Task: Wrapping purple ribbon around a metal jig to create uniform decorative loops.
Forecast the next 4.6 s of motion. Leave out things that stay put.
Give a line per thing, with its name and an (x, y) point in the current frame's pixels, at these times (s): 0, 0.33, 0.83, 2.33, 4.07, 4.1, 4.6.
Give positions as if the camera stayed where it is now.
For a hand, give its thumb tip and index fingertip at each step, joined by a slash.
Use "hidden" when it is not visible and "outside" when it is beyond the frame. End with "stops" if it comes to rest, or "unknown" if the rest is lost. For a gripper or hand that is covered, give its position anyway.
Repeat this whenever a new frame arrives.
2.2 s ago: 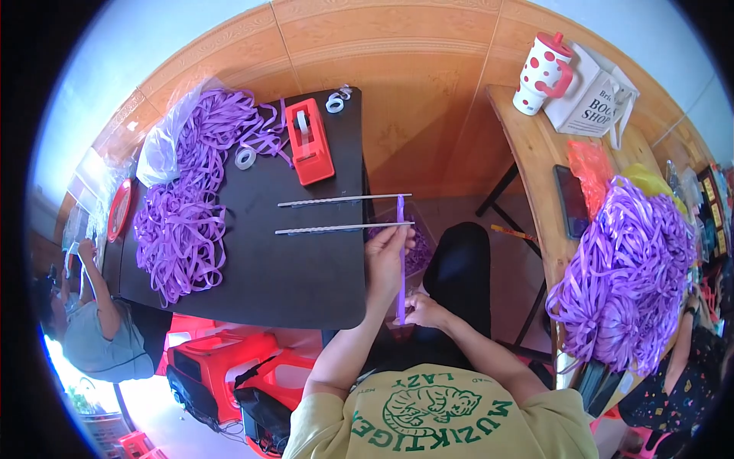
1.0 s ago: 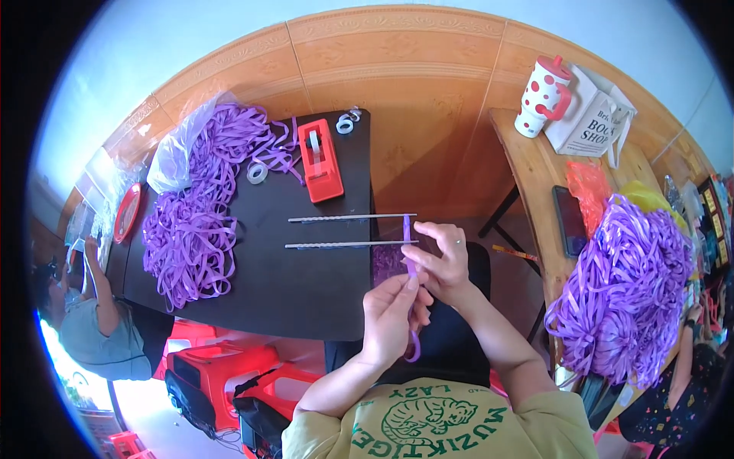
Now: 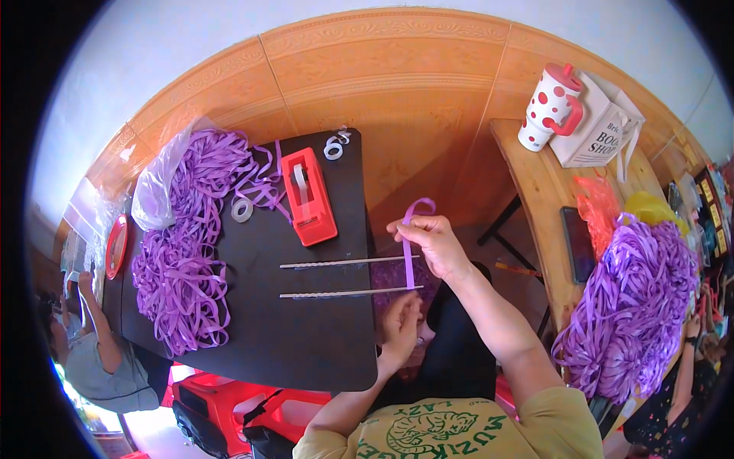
purple ribbon strip: (407, 250) (409, 273) (407, 276) (412, 297) (410, 258) (411, 257) (410, 266)
left hand: (416, 304)/(415, 291) (405, 272)/(397, 252) (409, 280)/(413, 274) (419, 321)/(425, 320) (411, 287)/(412, 276) (411, 286)/(410, 273) (406, 265)/(396, 246)
right hand: (402, 227)/(396, 232) (409, 262)/(405, 264) (415, 320)/(412, 324) (439, 320)/(436, 309) (401, 236)/(408, 240) (401, 236)/(408, 241) (406, 247)/(402, 252)

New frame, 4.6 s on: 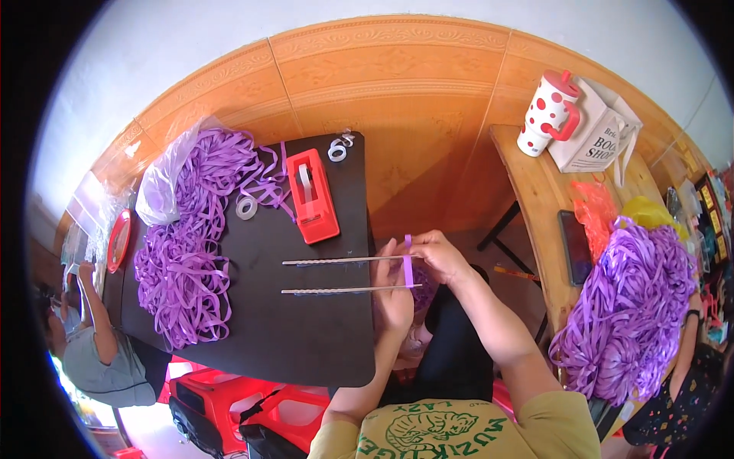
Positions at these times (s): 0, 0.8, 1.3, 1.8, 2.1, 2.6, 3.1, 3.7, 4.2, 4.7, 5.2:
purple ribbon strip: (408, 266) (405, 266) (407, 270) (407, 272) (408, 273) (411, 274) (416, 281) (418, 286) (419, 290) (410, 275) (408, 276)
left hand: (405, 265)/(395, 246) (407, 267)/(409, 259) (393, 282)/(406, 273) (394, 290)/(409, 286) (389, 287)/(410, 284) (391, 286)/(415, 278) (400, 286)/(417, 283) (406, 289)/(422, 278) (409, 289)/(419, 278) (389, 280)/(408, 280) (387, 270)/(399, 281)
right hand: (405, 247)/(401, 252) (412, 289)/(411, 278) (411, 295)/(408, 299) (410, 292)/(405, 298) (415, 293)/(411, 299) (408, 236)/(404, 236) (317, 196)/(326, 207) (322, 220)/(327, 229) (337, 222)/(345, 225) (418, 252)/(430, 261) (415, 265)/(420, 272)

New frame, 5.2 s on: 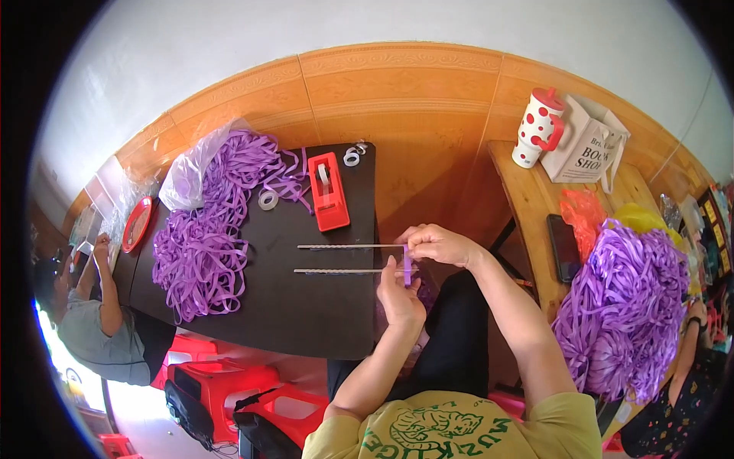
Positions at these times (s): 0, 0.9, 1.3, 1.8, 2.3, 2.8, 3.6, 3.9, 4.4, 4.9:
left hand: (389, 260)/(399, 270) (400, 256)/(400, 258) (400, 257)/(401, 259) (399, 257)/(400, 259) (394, 258)/(401, 261) (400, 271)/(407, 267) (402, 259)/(405, 259) (403, 259)/(408, 259) (406, 259)/(405, 257) (409, 262)/(412, 260)
right hand: (413, 255)/(418, 262) (410, 254)/(416, 257) (413, 248)/(416, 257) (423, 252)/(418, 258) (420, 257)/(416, 258) (410, 259)/(406, 262) (418, 258)/(416, 260) (408, 259)/(396, 255) stops

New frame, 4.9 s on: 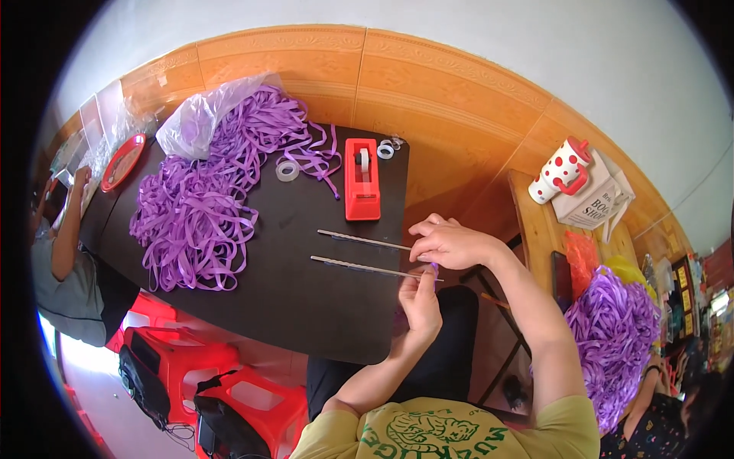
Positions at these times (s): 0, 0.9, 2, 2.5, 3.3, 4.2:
left hand: (429, 270)/(432, 268) (430, 273)/(432, 269) (419, 276)/(423, 271) (421, 277)/(425, 277) (409, 369)/(414, 374) (349, 394)/(355, 393)
right hand: (425, 260)/(419, 260) (429, 264)/(432, 265) (431, 260)/(429, 236) (441, 251)/(433, 246) (443, 258)/(447, 253) (434, 289)/(435, 287)

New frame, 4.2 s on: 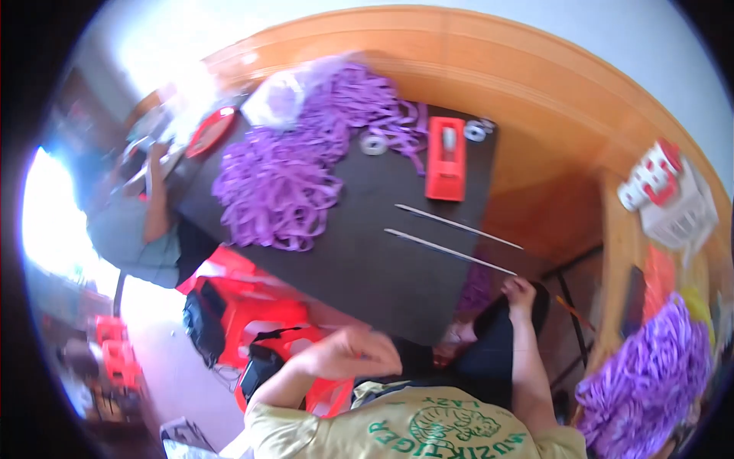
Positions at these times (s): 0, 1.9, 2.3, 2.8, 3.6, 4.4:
purple ribbon strip: hidden (423, 269) (433, 259) (439, 268) (466, 288) (506, 327)
left hand: (388, 370)/(395, 370) (323, 226)/(330, 218) (248, 160)/(247, 152) (338, 210)/(347, 204) (405, 276)/(402, 266) (494, 329)/(495, 320)
right hand: (507, 281)/(508, 279) (490, 307)/(486, 307) (510, 317)/(505, 318) (528, 324)/(525, 323) (527, 322)/(522, 319) (512, 329)/(510, 315)

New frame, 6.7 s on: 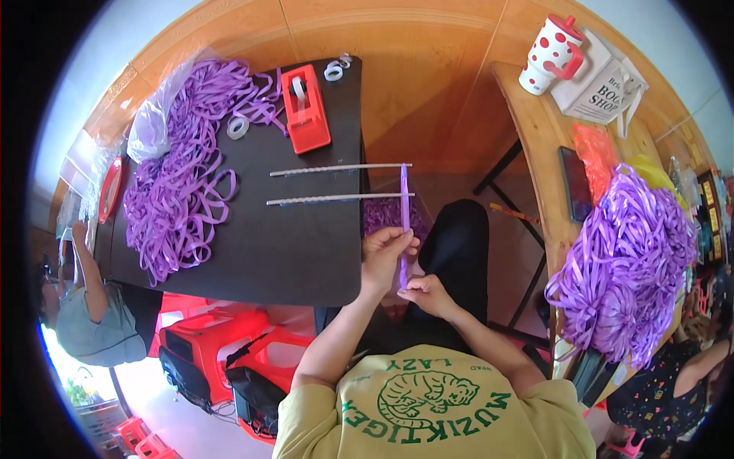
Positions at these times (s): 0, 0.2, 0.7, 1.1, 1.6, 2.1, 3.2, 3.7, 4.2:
purple ribbon strip: (405, 224) (405, 222) (405, 218) (405, 228) (403, 232) (404, 231) (401, 234) (402, 236) (406, 202)
left hand: (410, 235)/(412, 233) (410, 250)/(413, 248) (405, 275)/(407, 272) (397, 271)/(394, 271) (400, 306)/(398, 307) (397, 305)/(398, 306) (399, 205)/(400, 206) (403, 205)/(409, 204) (405, 209)/(415, 211)
right hand: (401, 292)/(407, 294) (401, 288)/(403, 290) (400, 272)/(402, 277) (402, 294)/(400, 296) (400, 298)/(399, 300) (402, 303)/(401, 305) (395, 315)/(396, 313) (391, 315)/(400, 314) (445, 247)/(446, 241)

